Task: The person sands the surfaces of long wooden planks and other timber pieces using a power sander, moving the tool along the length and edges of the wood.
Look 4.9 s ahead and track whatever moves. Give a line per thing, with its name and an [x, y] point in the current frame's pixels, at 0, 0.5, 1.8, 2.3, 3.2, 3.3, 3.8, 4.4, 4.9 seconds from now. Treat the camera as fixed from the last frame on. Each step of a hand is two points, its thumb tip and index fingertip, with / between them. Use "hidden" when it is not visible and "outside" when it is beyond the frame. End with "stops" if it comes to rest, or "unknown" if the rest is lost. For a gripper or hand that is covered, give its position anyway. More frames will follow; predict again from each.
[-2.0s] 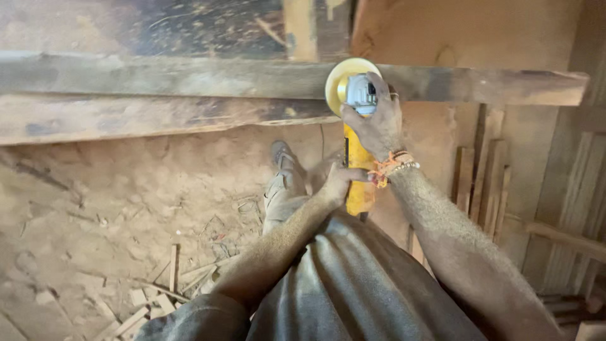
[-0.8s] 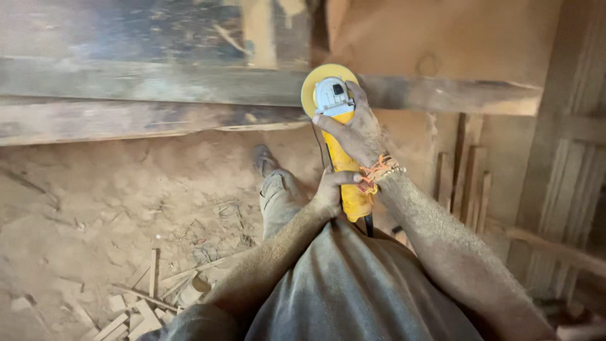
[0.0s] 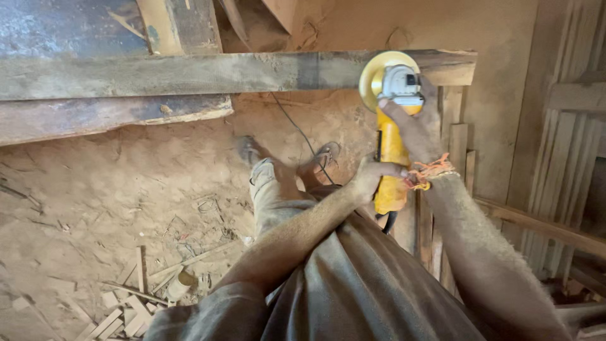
yellow power disc sander: [393, 131] [288, 150] [454, 131] [425, 115] [317, 119] [329, 121] [379, 115] [445, 129] [412, 144]
left hand: [400, 172]/[405, 163] [308, 187]/[312, 174] [461, 179]/[462, 167] [437, 158]/[438, 153] [338, 155]/[345, 142] [349, 156]/[361, 147] [394, 154]/[406, 154] [454, 172]/[461, 169] [412, 189]/[411, 178]
right hand: [384, 102]/[415, 76] [257, 136]/[280, 96] [455, 104]/[488, 80] [420, 86]/[443, 58] [283, 101]/[314, 53] [297, 101]/[329, 52] [356, 94]/[392, 51] [436, 96]/[475, 65] [416, 117]/[444, 101]

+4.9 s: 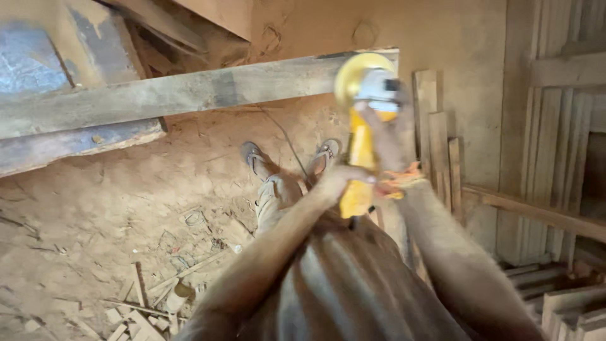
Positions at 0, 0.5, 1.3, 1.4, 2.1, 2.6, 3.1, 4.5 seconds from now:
yellow power disc sander: [364, 133] [364, 137] [345, 123] [364, 117] [325, 110] [221, 115] [214, 112] outside
long wooden plank: [147, 99] [147, 99] [147, 99] [147, 99] [147, 99] [147, 99] [147, 99] [13, 111]
left hand: [370, 178]/[370, 166] [365, 183]/[368, 170] [366, 164]/[370, 153] [382, 160]/[386, 149] [355, 144]/[358, 137] [258, 142]/[261, 129] [252, 140]/[256, 128] [9, 256]/[18, 229]
right hand: [360, 105]/[389, 87] [364, 110]/[399, 91] [324, 97]/[342, 64] [347, 87]/[364, 53] [298, 85]/[302, 43] [180, 96]/[174, 52] [176, 96]/[167, 56] [143, 144]/[127, 88]

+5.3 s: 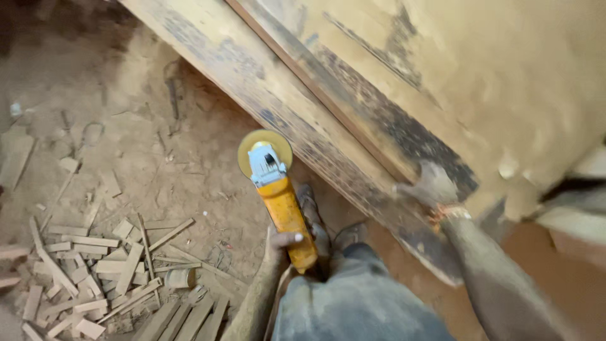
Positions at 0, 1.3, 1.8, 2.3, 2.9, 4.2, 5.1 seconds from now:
yellow power disc sander: [278, 199] [405, 242] [421, 266] [452, 290] outside [405, 242] [433, 273]
long wooden plank: [339, 102] [374, 168] stops
left hand: [296, 238]/[304, 221] [404, 283]/[407, 270] [415, 310]/[420, 296] [442, 337]/[449, 320] outside [395, 271]/[400, 270] [414, 297]/[416, 302]
right hand: [395, 187]/[413, 159] [407, 220]/[434, 193] [421, 242]/[461, 226] [458, 266]/[498, 256] [548, 324]/[573, 318] [405, 212]/[442, 193] [438, 244]/[473, 231]

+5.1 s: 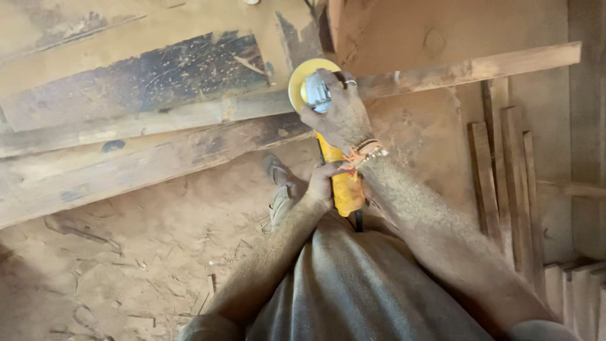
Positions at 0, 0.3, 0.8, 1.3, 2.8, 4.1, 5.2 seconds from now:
yellow power disc sander: [331, 136] [359, 138] [404, 134] [466, 121] [447, 144] [509, 137] [427, 147]
left hand: [344, 166]/[352, 166] [371, 170]/[380, 169] [411, 168]/[415, 163] [475, 154]/[476, 146] [457, 180]/[468, 173] [524, 175]/[524, 171] [440, 180]/[449, 172]
right hand: [305, 114]/[312, 78] [340, 111]/[360, 70] [388, 105]/[411, 66] [457, 86]/[486, 53] [431, 124]/[462, 87] [507, 110]/[531, 79] [411, 132]/[438, 88]

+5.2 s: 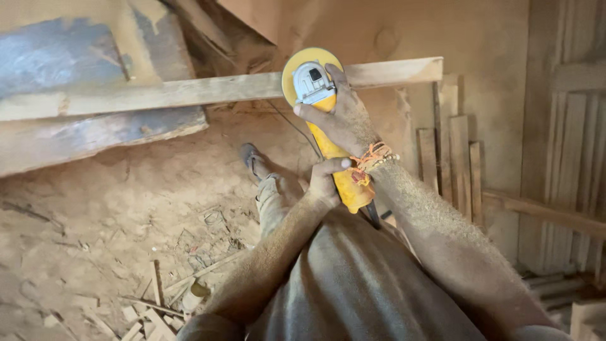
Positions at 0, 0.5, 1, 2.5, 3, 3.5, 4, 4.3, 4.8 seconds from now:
yellow power disc sander: [328, 130] [392, 127] [378, 135] [212, 111] [203, 122] [184, 139] [46, 157] outside [81, 172]
left hand: [345, 165]/[358, 157] [400, 166]/[412, 164] [382, 176]/[386, 169] [248, 139]/[256, 128] [233, 146]/[242, 135] [218, 163]/[226, 153] [91, 178]/[116, 165] [23, 184]/[52, 169] [125, 196]/[149, 181]
right hand: [300, 113]/[332, 68] [373, 101]/[415, 63] [375, 103]/[411, 80] [170, 95]/[169, 50] [154, 101]/[164, 58] [135, 119]/[158, 70] outside outside outside/[38, 93]

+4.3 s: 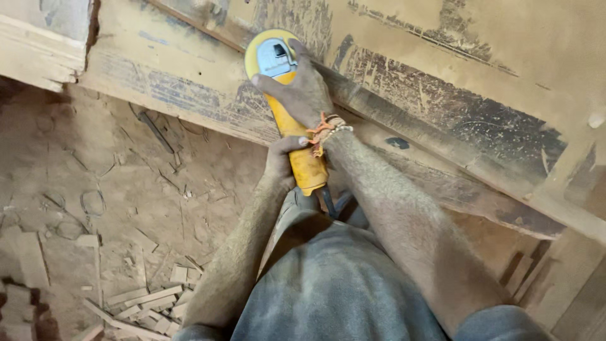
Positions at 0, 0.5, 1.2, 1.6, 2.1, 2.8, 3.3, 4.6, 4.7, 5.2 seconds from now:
yellow power disc sander: [289, 112] [356, 154] [443, 194] [484, 210] [545, 215] [456, 180] [382, 134] [279, 152] [307, 151] [428, 179]
long wooden plank: [388, 116] [388, 116] [388, 116] [388, 116] [388, 116] [388, 116] [388, 116] [387, 142] [403, 148] [460, 158]
left hand: [304, 141]/[318, 138] [368, 186]/[381, 182] [449, 230]/[453, 221] [486, 247]/[485, 241] [550, 251]/[548, 248] [462, 219]/[464, 214] [391, 172]/[394, 161] [310, 202]/[311, 168] [335, 206]/[337, 173] [435, 225]/[433, 207]
right hand: [260, 83]/[297, 42] [335, 127]/[374, 89] [438, 168]/[473, 141] [488, 183]/[520, 164] [561, 183]/[599, 169] [453, 149]/[480, 130] [370, 105]/[390, 71] [404, 170]/[424, 149] [433, 182]/[455, 161] [461, 181]/[504, 140]

